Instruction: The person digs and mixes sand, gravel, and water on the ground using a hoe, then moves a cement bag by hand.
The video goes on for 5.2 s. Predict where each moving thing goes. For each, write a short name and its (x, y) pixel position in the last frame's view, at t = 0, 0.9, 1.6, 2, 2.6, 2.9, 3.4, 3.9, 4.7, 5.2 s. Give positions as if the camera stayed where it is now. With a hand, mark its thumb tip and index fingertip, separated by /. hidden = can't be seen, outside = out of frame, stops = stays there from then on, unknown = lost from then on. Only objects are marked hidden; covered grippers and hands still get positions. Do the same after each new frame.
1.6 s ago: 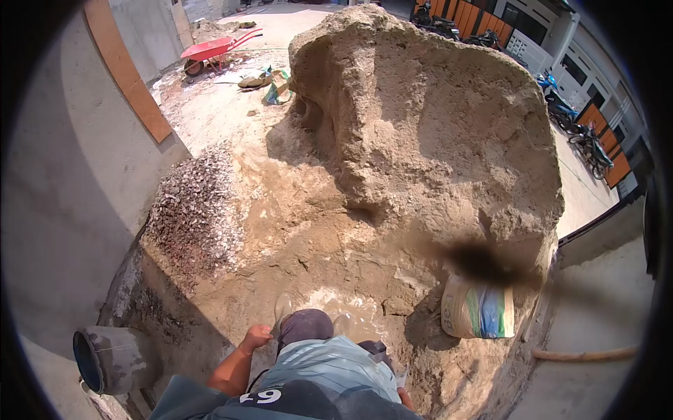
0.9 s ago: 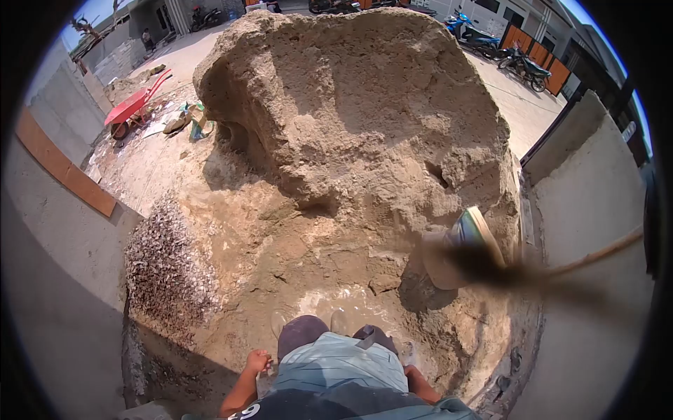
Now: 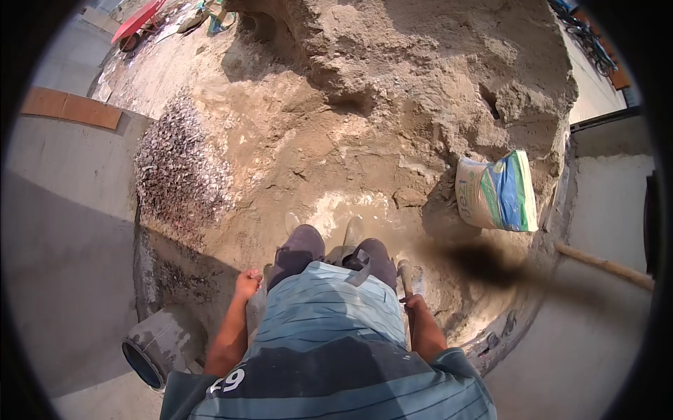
wooden-handled hoe: (407, 281) (362, 138) (344, 161) (348, 143) (325, 192) (325, 141) (306, 193) (305, 147) (337, 204) (270, 195)
left hand: (261, 276)/(259, 271) (344, 186)/(341, 188) (330, 206)/(327, 210) (331, 206)/(329, 207) (319, 243)/(315, 247) (311, 194)/(308, 197) (313, 242)/(312, 246) (296, 211)/(293, 211) (343, 262)/(339, 263) (293, 237)/(290, 240)
right hand: (401, 301)/(401, 301) (359, 132)/(360, 134) (343, 159)/(343, 161) (336, 146)/(338, 147) (320, 197)/(322, 197) (321, 140)/(322, 142) (306, 198)/(308, 201) (297, 152)/(298, 153) (330, 215)/(331, 215) (268, 196)/(269, 197)

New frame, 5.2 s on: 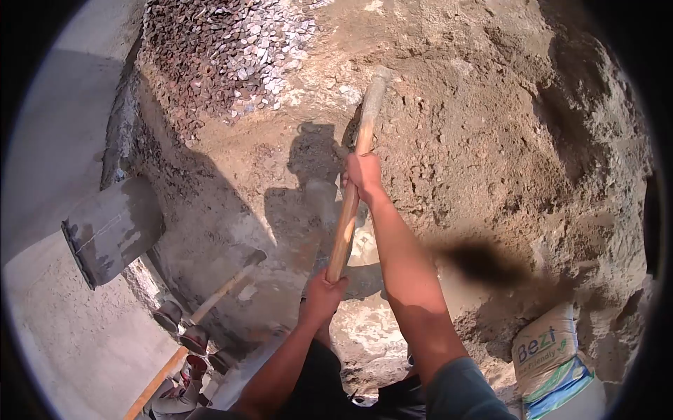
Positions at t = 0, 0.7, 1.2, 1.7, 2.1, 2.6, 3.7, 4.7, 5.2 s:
wooden-handled hoe: (362, 152) (501, 274) (438, 283) (552, 263) (504, 274) (476, 309) (439, 321) (473, 322) (414, 331)
left hand: (350, 271)/(341, 269) (409, 363)/(404, 356) (368, 364)/(364, 359) (469, 293)/(467, 286) (425, 341)/(419, 336) (382, 383)/(378, 377) (359, 389)/(353, 385) (407, 371)/(401, 363) (297, 383)/(291, 373)
right hand: (357, 152)/(356, 155) (469, 289)/(470, 292) (421, 292)/(423, 295) (547, 259)/(544, 260) (493, 266)/(490, 268) (458, 333)/(461, 333) (428, 332)/(428, 331) (468, 305)/(467, 306) (391, 334)/(396, 333)

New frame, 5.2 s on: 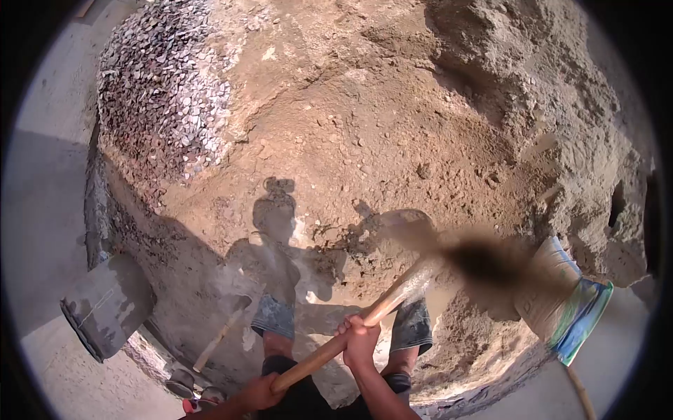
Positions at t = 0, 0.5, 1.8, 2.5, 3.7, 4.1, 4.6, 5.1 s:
wooden-handled hoe: (379, 309) (328, 11) (409, 143) (279, 190) (296, 161) (336, 269) (359, 48) (333, 209)
left hand: (290, 389)/(283, 381) (322, 103)/(316, 102) (340, 271)/(334, 259) (300, 285)/(298, 286) (310, 261)/(307, 261) (359, 386)/(355, 381) (342, 182)/(338, 178) (337, 326)/(333, 324)
right hand: (352, 314)/(356, 313) outside (309, 187)/(331, 176) (279, 202)/(278, 207) (294, 176)/(294, 181) (322, 312)/(326, 313) (330, 84)/(331, 91) (324, 236)/(324, 241)

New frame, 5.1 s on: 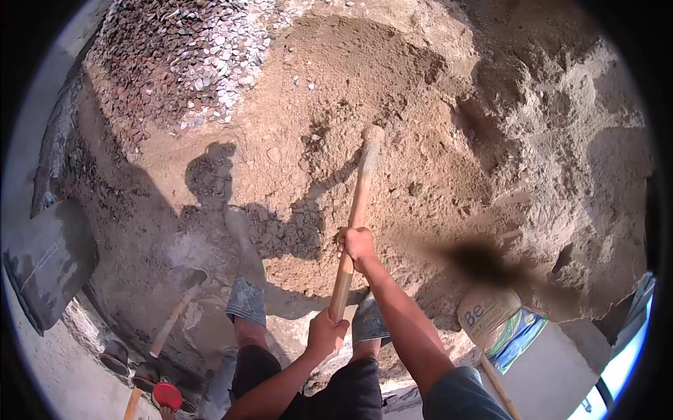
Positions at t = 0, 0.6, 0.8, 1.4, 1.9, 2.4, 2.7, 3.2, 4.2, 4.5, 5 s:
wooden-handled hoe: (359, 210) (450, 142) (409, 163) (359, 278) (420, 200) (342, 301) (381, 335) (371, 293) (437, 291) (369, 272) (383, 115)
left hand: (345, 321)/(338, 318) (395, 244)/(390, 235) (391, 239)/(385, 236) (330, 395)/(324, 387) (384, 286)/(377, 278) (274, 391)/(268, 382) (252, 380)/(251, 370) (294, 343)/(291, 335) (330, 316)/(326, 307) (323, 344)/(316, 339) (281, 178)/(275, 166)
right hand: (342, 233)/(341, 238) (426, 157)/(424, 160) (401, 159)/(398, 164) (332, 313)/(338, 316) (408, 204)/(407, 206) (333, 293)/(334, 298) (353, 332)/(356, 335) (368, 283)/(365, 283) (429, 280)/(429, 280) (365, 261)/(365, 262) (405, 88)/(406, 93)

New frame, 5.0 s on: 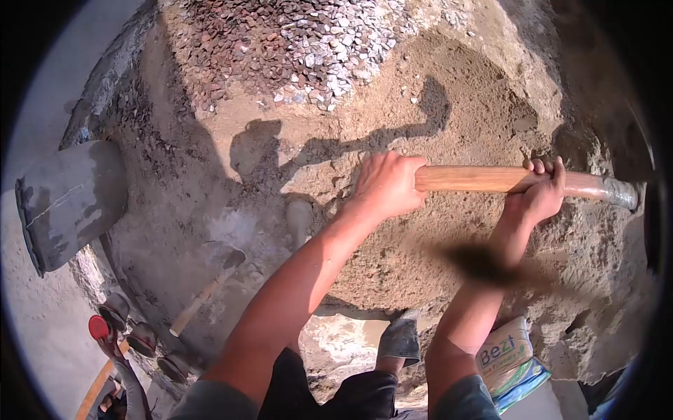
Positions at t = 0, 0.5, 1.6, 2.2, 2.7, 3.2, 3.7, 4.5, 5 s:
wooden-handled hoe: (531, 181) (393, 221) (374, 152) (433, 310) (395, 131) (402, 251) (504, 253) (292, 180) (409, 140)
left hand: (415, 199)/(411, 184) (360, 338)/(346, 331) (333, 257)/(323, 250) (385, 406)/(380, 393) (298, 207)/(293, 200) (390, 366)/(373, 359) (371, 338)/(366, 328) (350, 296)/(349, 304) (327, 279)/(320, 271)
right hand: (547, 162)/(545, 165) (377, 223)/(379, 227) (364, 144)/(361, 148) (408, 338)/(413, 338) (389, 124)/(386, 129) (390, 257)/(397, 259) (413, 306)/(424, 294) (293, 203)/(305, 193) (284, 226)/(295, 223)

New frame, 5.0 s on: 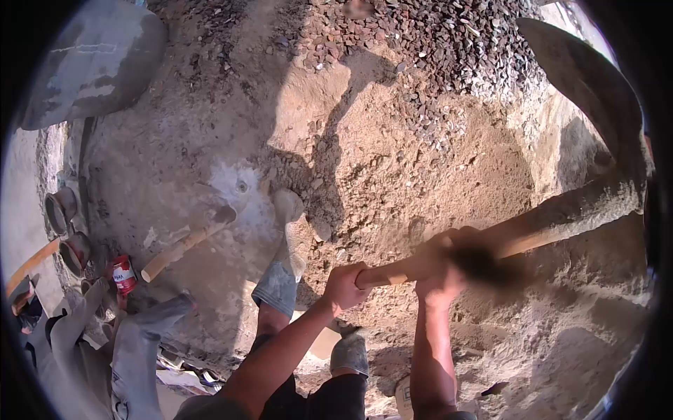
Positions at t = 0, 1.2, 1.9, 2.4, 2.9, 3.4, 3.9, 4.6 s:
wooden-handled hoe: (520, 233) (400, 253) (285, 106) (315, 201) hidden (255, 74) (290, 67) (223, 137)
left hand: (371, 286)/(368, 277) (371, 378)/(366, 373) (337, 216)/(342, 221) (368, 321)/(363, 332) outside/(223, 4) (334, 151)/(333, 164) (394, 135)/(399, 142) (339, 268)/(339, 284)
right hand: (441, 246)/(448, 247) (370, 299)/(375, 298) (280, 122)/(296, 109) (310, 228)/(323, 220) unknown

